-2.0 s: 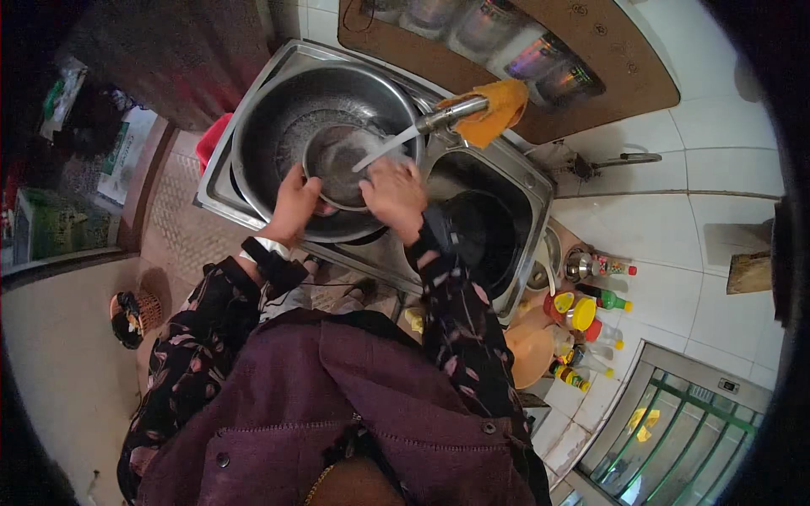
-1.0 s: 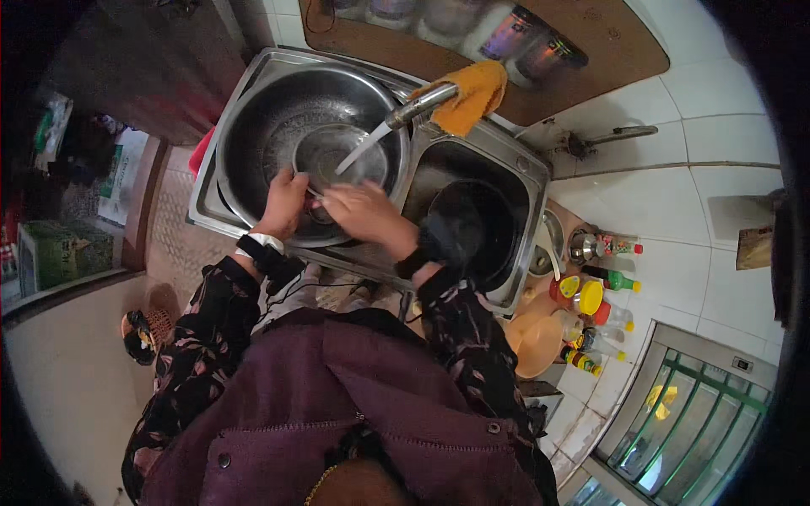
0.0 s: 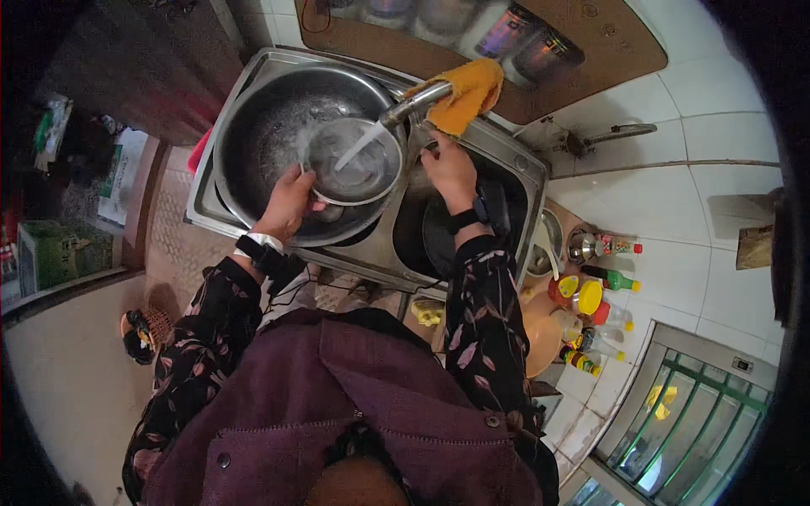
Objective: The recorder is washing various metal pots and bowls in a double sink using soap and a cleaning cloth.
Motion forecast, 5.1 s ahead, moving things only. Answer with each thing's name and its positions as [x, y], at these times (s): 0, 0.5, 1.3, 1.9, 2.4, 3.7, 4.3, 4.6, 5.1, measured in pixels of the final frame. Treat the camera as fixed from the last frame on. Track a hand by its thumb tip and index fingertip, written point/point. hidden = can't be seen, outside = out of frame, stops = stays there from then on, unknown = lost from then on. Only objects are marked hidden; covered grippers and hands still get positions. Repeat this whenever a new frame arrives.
small steel bowl: [353, 161] [316, 137] [318, 185] [418, 225] [542, 342] [535, 348] stops
long-handled steel ladle: hidden hidden hidden hidden [351, 175] [317, 162] [381, 186] [425, 184] [701, 62]
left hand: [312, 171]/[318, 167] [271, 154]/[277, 117] [266, 195]/[274, 182] [385, 226]/[391, 212] [341, 183]/[347, 174] [279, 157]/[287, 150] [314, 185]/[316, 179] [340, 158]/[356, 145] unknown
right hand: [428, 147]/[429, 142] [452, 130]/[459, 129] [436, 189]/[438, 179] [465, 261]/[470, 249] [537, 377]/[539, 376] [356, 191]/[371, 161] [441, 241]/[473, 213] [484, 253]/[506, 231] [511, 264]/[527, 247]

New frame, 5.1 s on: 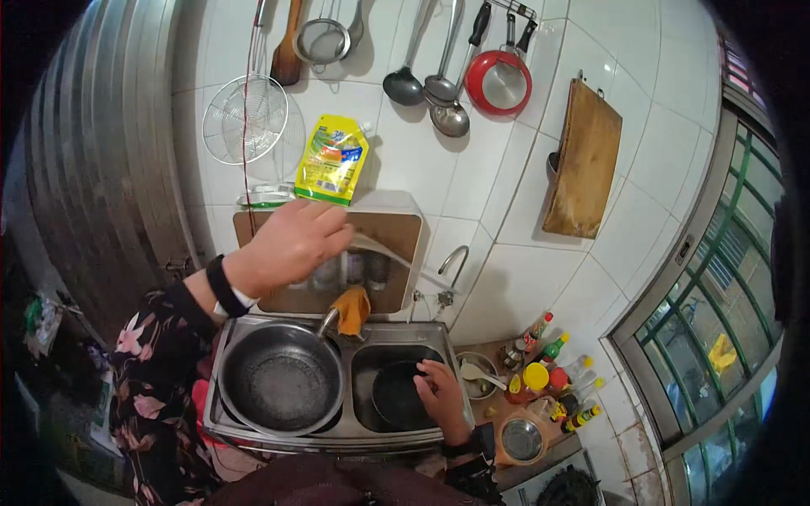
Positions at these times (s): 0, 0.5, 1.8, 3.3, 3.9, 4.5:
long-handled steel ladle: [362, 242] [421, 237] [386, 252] [368, 274] [370, 81] [389, 14]
left hand: [331, 247]/[340, 233] [387, 233]/[388, 225] [358, 262]/[355, 256] [348, 294]/[344, 291] [359, 98]/[348, 104] [382, 24]/[376, 33]
right hand: [419, 380]/[422, 366] [429, 380]/[431, 369] [358, 309]/[357, 305] [361, 312]/[357, 304] [356, 316]/[354, 314] [351, 318]/[354, 321]

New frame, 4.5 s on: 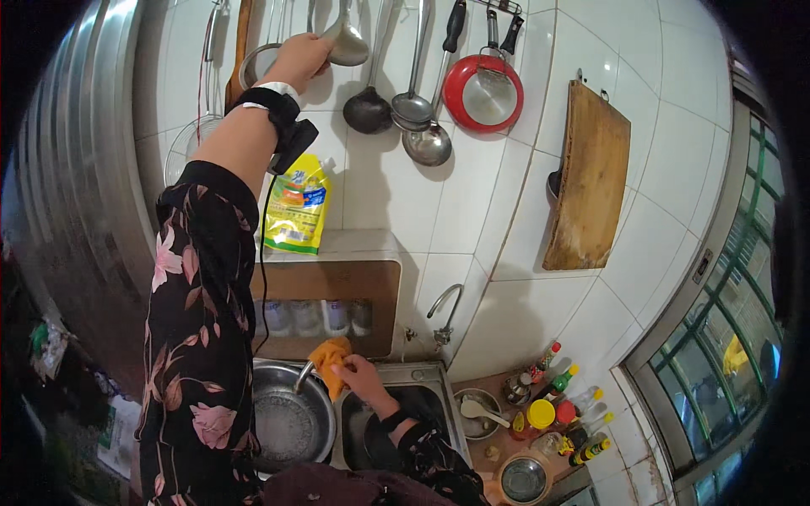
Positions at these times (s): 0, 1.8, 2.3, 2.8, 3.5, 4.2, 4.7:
right hand: [335, 367]/[341, 367] [353, 351]/[358, 341] [329, 339]/[333, 327] [323, 340]/[332, 316] [441, 438]/[451, 431] [427, 431]/[436, 416] [436, 425]/[440, 410]

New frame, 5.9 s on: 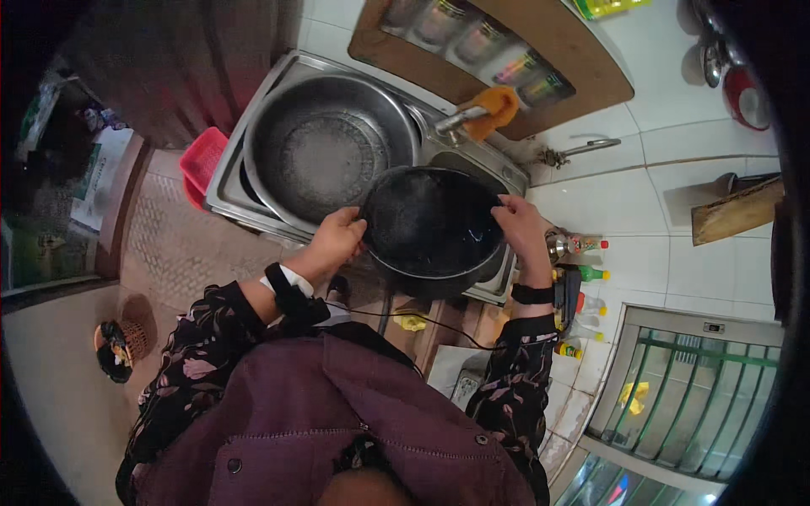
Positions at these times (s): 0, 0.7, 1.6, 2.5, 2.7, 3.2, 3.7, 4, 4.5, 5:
black inner cooker pot: [432, 228] [356, 202] [325, 195] [366, 168] [363, 167] [377, 191] [396, 173] [370, 138] [374, 168] [322, 146]
left hand: [365, 221]/[366, 213] [334, 235]/[335, 240] [277, 214]/[283, 189] [299, 187]/[297, 167] [299, 185]/[297, 167] [307, 202]/[309, 203] [331, 190]/[331, 181] [309, 166]/[305, 149] [310, 189]/[309, 177] [248, 194]/[239, 166]
right hand: [497, 209]/[501, 201] [403, 125]/[415, 127] [422, 199]/[426, 179] [442, 152]/[460, 133] [421, 165]/[431, 145] [441, 160]/[448, 143] [438, 154]/[433, 141] [431, 152]/[431, 141] [460, 145]/[462, 141] [368, 179]/[392, 138]

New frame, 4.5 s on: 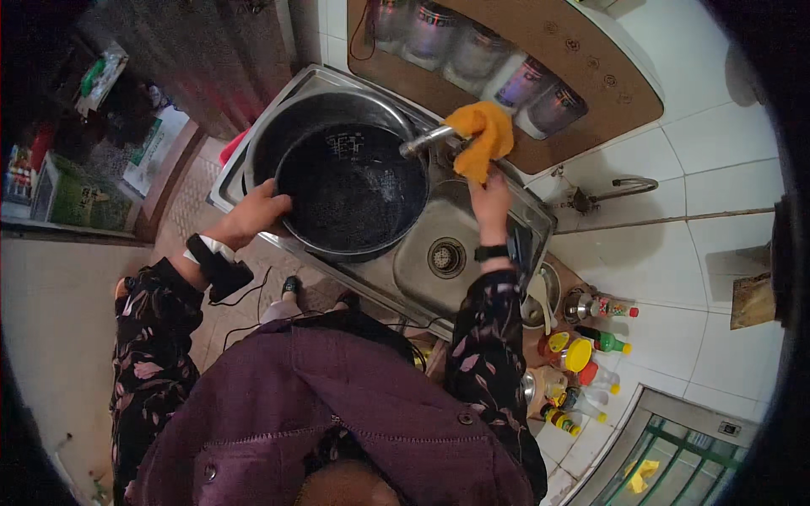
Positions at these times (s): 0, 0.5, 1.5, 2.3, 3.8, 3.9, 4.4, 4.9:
black inner cooker pot: [351, 188] [290, 162] [250, 193] [465, 279] [443, 254] [443, 254] [443, 254] hidden
large steel basin: [332, 171] [332, 171] [332, 171] [332, 171] [332, 169] [331, 170] [331, 169] [248, 174]
left hand: [290, 201]/[297, 189] [240, 197]/[239, 170] [184, 273]/[197, 245] [162, 245]/[172, 230] [261, 176]/[261, 163] [262, 179]/[262, 170] [255, 178]/[255, 176] [184, 210]/[185, 205]
right hand: [472, 177]/[477, 172] [342, 200]/[376, 160] [277, 203]/[272, 208] [471, 330]/[477, 320] [427, 182]/[440, 178] [422, 176]/[434, 177] [434, 158]/[440, 166] [372, 113]/[379, 128]

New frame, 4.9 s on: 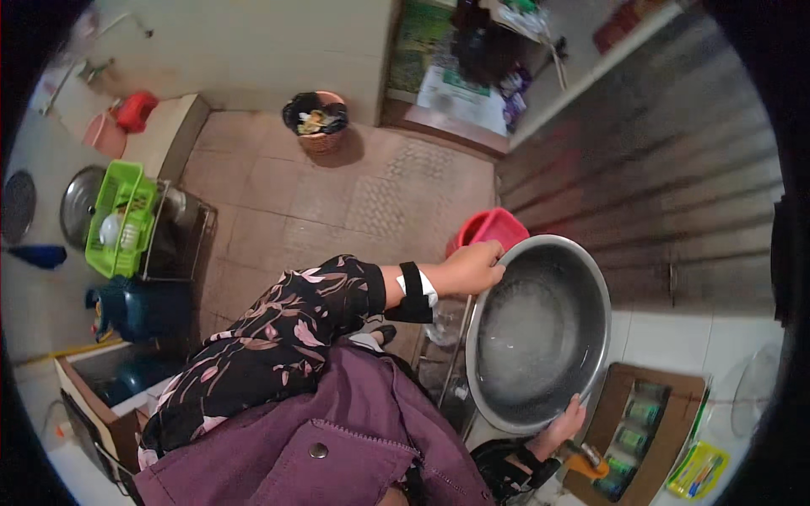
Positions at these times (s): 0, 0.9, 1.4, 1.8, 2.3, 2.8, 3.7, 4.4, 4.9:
large steel basin: [538, 334] [251, 72] [151, 71] [125, 71] [107, 77] [85, 94] [48, 188] [27, 184] [65, 124]
left hand: [499, 269]/[498, 260] [184, 112]/[186, 111] [113, 116]/[115, 116] [100, 120]/[102, 124] [92, 117]/[92, 120] [83, 130]/[82, 134] [78, 199]/[80, 199] [56, 179]/[54, 183] [89, 144]/[85, 149]
right hand: [580, 395]/[568, 400] [331, 27]/[338, 31] [202, 21]/[208, 22] [153, 29]/[157, 30] [128, 38]/[131, 38] [95, 63]/[99, 62] [34, 191]/[36, 190] unknown

